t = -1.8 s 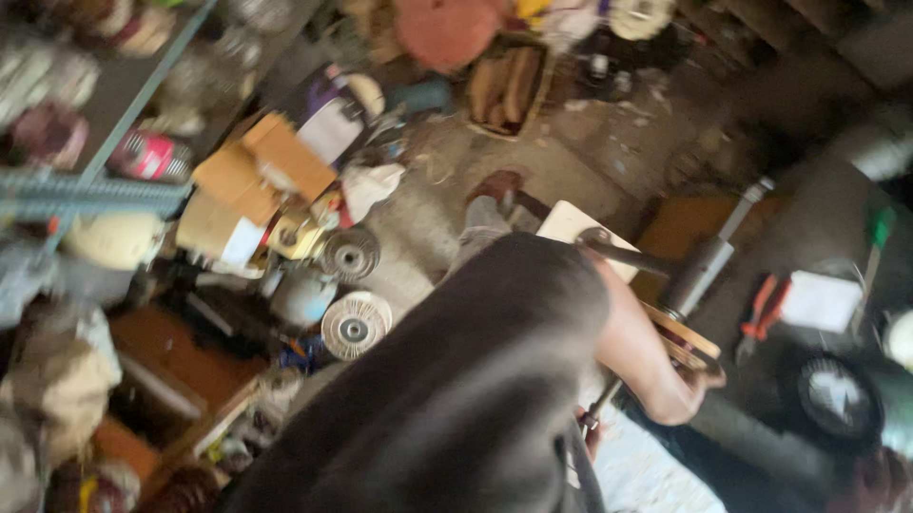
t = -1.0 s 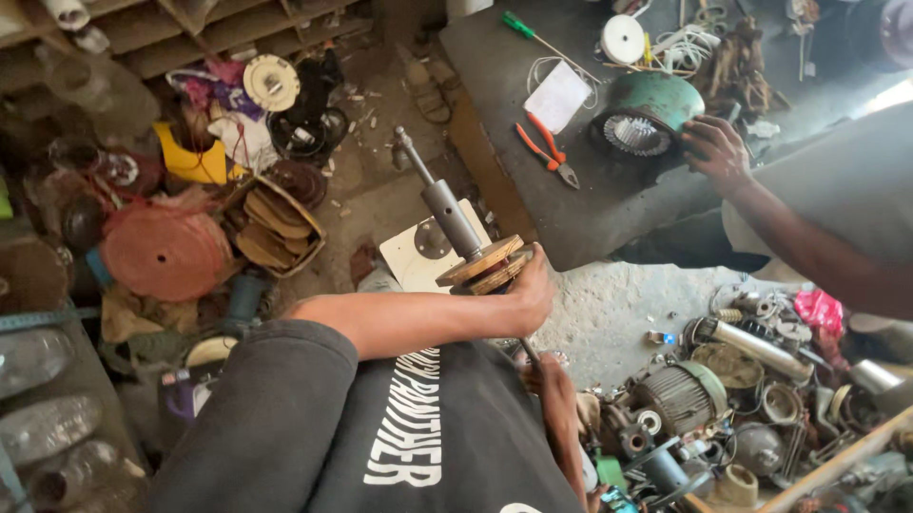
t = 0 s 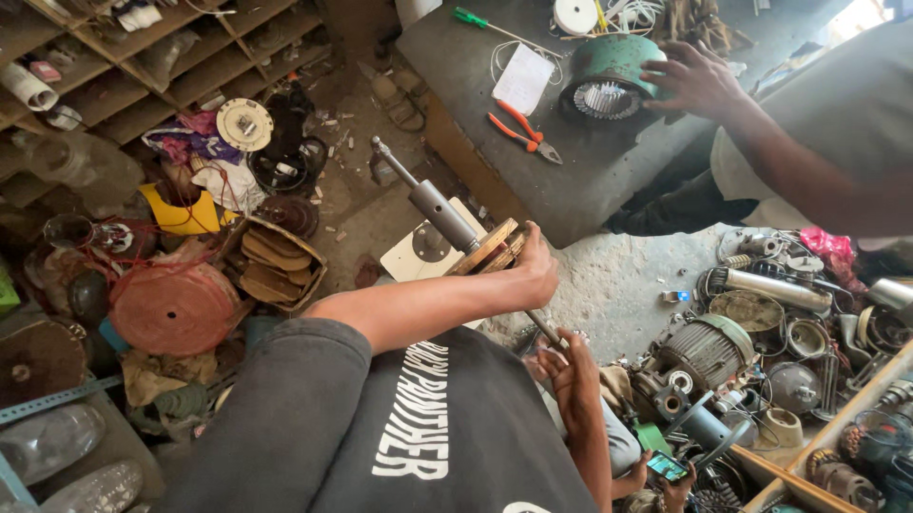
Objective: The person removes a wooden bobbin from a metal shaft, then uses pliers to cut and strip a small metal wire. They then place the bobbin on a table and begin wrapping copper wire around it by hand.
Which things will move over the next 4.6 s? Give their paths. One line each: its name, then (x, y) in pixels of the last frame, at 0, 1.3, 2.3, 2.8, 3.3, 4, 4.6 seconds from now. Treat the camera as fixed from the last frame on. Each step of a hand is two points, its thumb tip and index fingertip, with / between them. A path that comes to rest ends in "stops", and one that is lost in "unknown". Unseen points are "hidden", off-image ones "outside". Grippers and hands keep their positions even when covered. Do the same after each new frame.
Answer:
wooden bobbin with wire coils: (489, 251) (492, 244) (448, 250) (448, 249) (467, 249) (461, 252) (471, 263)
round metal nut: (562, 346) (573, 351) (552, 217) (543, 160) (564, 178) stops
left hand: (537, 288)/(540, 277) (517, 283)/(520, 270) (499, 275)/(499, 267) (500, 275)/(499, 267) (510, 284)/(509, 270) (506, 284)/(533, 264) (477, 302)/(430, 249)
right hand: (570, 346)/(563, 335) (556, 355)/(568, 344) (543, 176)/(537, 154) (545, 167)/(547, 144) (505, 278)/(495, 217) (490, 266)/(482, 216) (484, 288)/(475, 219)

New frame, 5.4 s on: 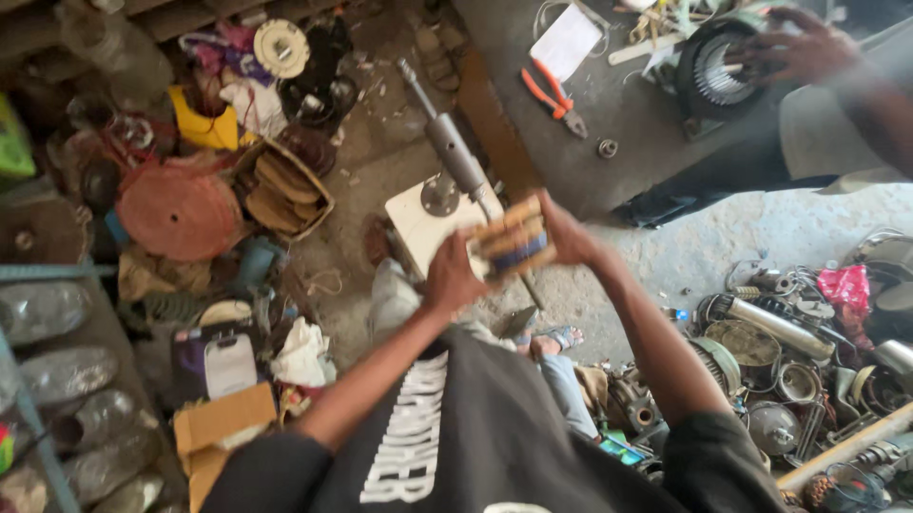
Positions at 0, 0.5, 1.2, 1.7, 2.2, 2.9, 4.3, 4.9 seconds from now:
wooden bobbin with wire coils: (512, 239) (603, 381) (557, 334) (405, 242) (251, 135) (321, 23) outside outside
left hand: (505, 282)/(475, 230) (577, 405)/(578, 341) (512, 357)/(536, 274) (356, 278)/(373, 171) (204, 165)/(208, 63) (266, 28)/outside outside outside
right hand: (524, 268)/(520, 203) (596, 416)/(618, 342) (532, 381)/(595, 320) (484, 213)/(430, 219) (238, 177)/(307, 86) (334, 47)/outside outside outside

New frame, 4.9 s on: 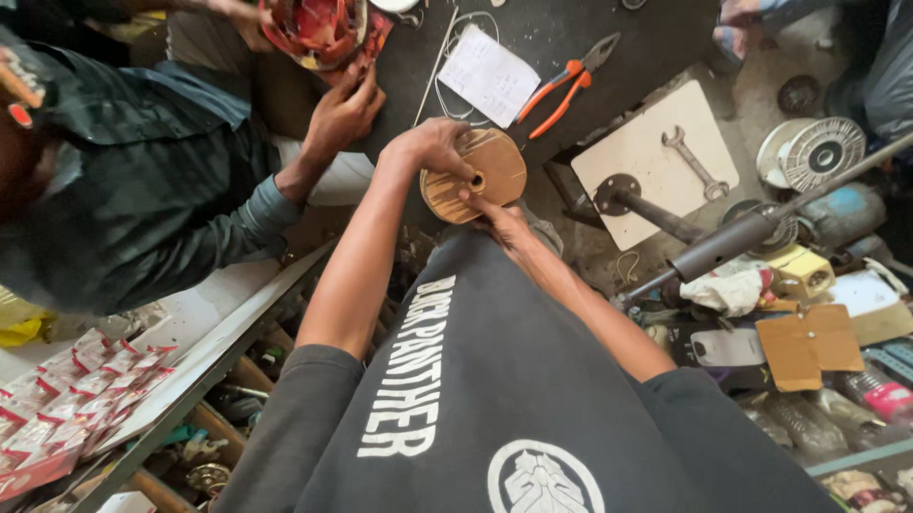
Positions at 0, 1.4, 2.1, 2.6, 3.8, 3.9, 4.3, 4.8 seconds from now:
wooden bobbin with wire coils: (474, 175) (459, 157) (429, 179) stops
orange-handled pliers: (571, 80) (560, 78) (566, 62) (558, 57) stops
thin white wire piece: (474, 17) (474, 17) (455, 39) (465, 40) (465, 160) (463, 154) (475, 154) (510, 147)
left hand: (468, 177)/(464, 134) (422, 163)/(418, 141) (448, 80)/(448, 75) (452, 56)/(451, 52) (467, 162)/(468, 147) (464, 163)/(461, 150) (476, 168)/(472, 167) (490, 183)/(492, 192)
right hand: (466, 195)/(475, 176) (562, 66)/(611, 58) (552, 70)/(592, 40) (484, 73)/(482, 33) (478, 157)/(464, 153) (493, 165)/(474, 135) (482, 140)/(494, 147) (551, 75)/(552, 94)

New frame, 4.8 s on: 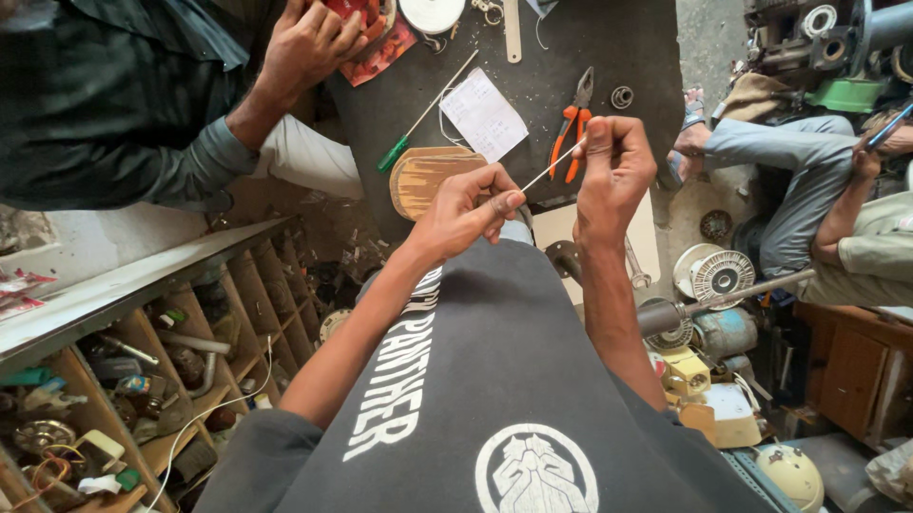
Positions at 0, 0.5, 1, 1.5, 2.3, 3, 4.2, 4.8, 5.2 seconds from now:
orange-handled pliers: (575, 120) (575, 120) (575, 120) (592, 124) (566, 163) (579, 163) (612, 164) (597, 157) (573, 161)
thin white wire piece: (546, 171) (618, 146) (579, 123) (548, 118) (559, 114) (571, 129) (561, 155) (547, 160) (544, 182)
left hand: (520, 196)/(513, 207) (503, 204)/(496, 198) (565, 127)/(561, 123) (532, 124)/(527, 122) (556, 115)/(551, 114) (560, 131)/(557, 127) (551, 101)/(560, 105) (536, 124)/(548, 128) (533, 123)/(543, 139)
right hand: (600, 122)/(592, 138) (680, 95)/(676, 118) (604, 111)/(604, 121) (579, 147)/(593, 137) (564, 230)/(556, 168) (580, 209)/(575, 173) (586, 191)/(578, 176) (571, 186)/(565, 186) (554, 194)/(558, 197)

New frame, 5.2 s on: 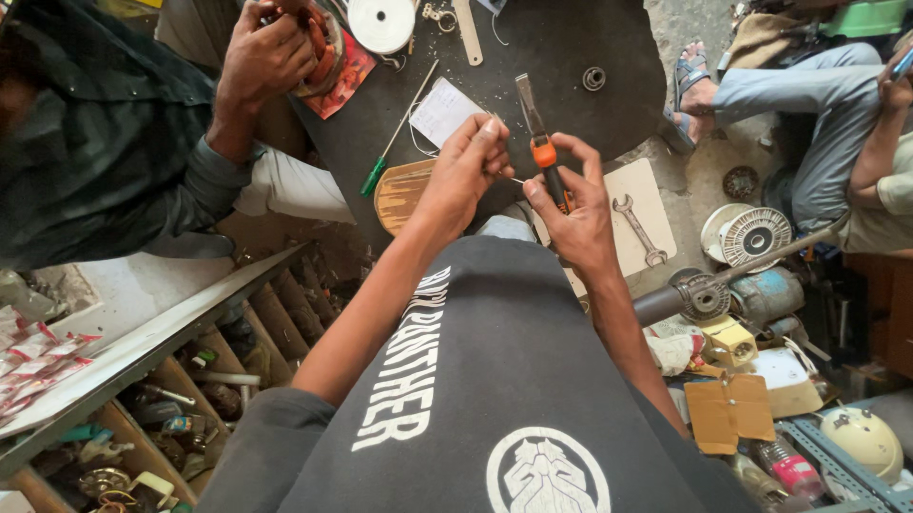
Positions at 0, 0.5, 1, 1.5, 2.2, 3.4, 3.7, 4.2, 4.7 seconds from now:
orange-handled pliers: (542, 150) (548, 133) (535, 129) (538, 123) (538, 119) (573, 164) (550, 168) stops
thin white wire piece: (514, 177) (521, 170) (523, 175) (516, 170) (516, 165) (513, 136) (512, 146) stops
left hand: (495, 119)/(509, 133) (518, 147)/(534, 131) (524, 166)/(551, 167) (514, 155)/(519, 143) (516, 155)/(518, 156) (508, 147)/(513, 156) (508, 150)/(509, 157) (505, 155)/(507, 162) (504, 159)/(509, 165)
right hand: (528, 186)/(535, 188) (534, 168)/(545, 152) (527, 172)/(534, 144) (527, 168)/(536, 149) (522, 163)/(534, 154) (571, 216)/(557, 166) (555, 222)/(538, 170) (555, 220)/(534, 173) (560, 206)/(542, 186)

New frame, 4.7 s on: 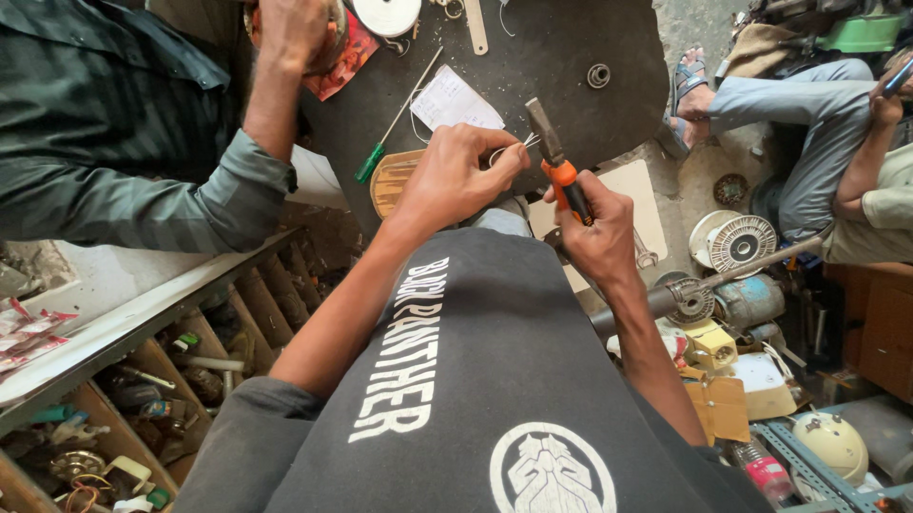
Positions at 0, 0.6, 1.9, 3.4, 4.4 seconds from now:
orange-handled pliers: (558, 168) (538, 180) (528, 206) (561, 138) (595, 183)
thin white wire piece: (525, 143) (522, 146) (482, 175) (492, 187) (520, 128)
left hand: (518, 150)/(521, 157) (511, 152)/(519, 164) (471, 187)/(490, 195) (501, 198)/(501, 191) (505, 135)/(507, 128)
right hand: (567, 202)/(551, 181) (537, 221)/(520, 191) (544, 261)/(518, 243) (520, 185)/(533, 157) (577, 226)/(575, 177)

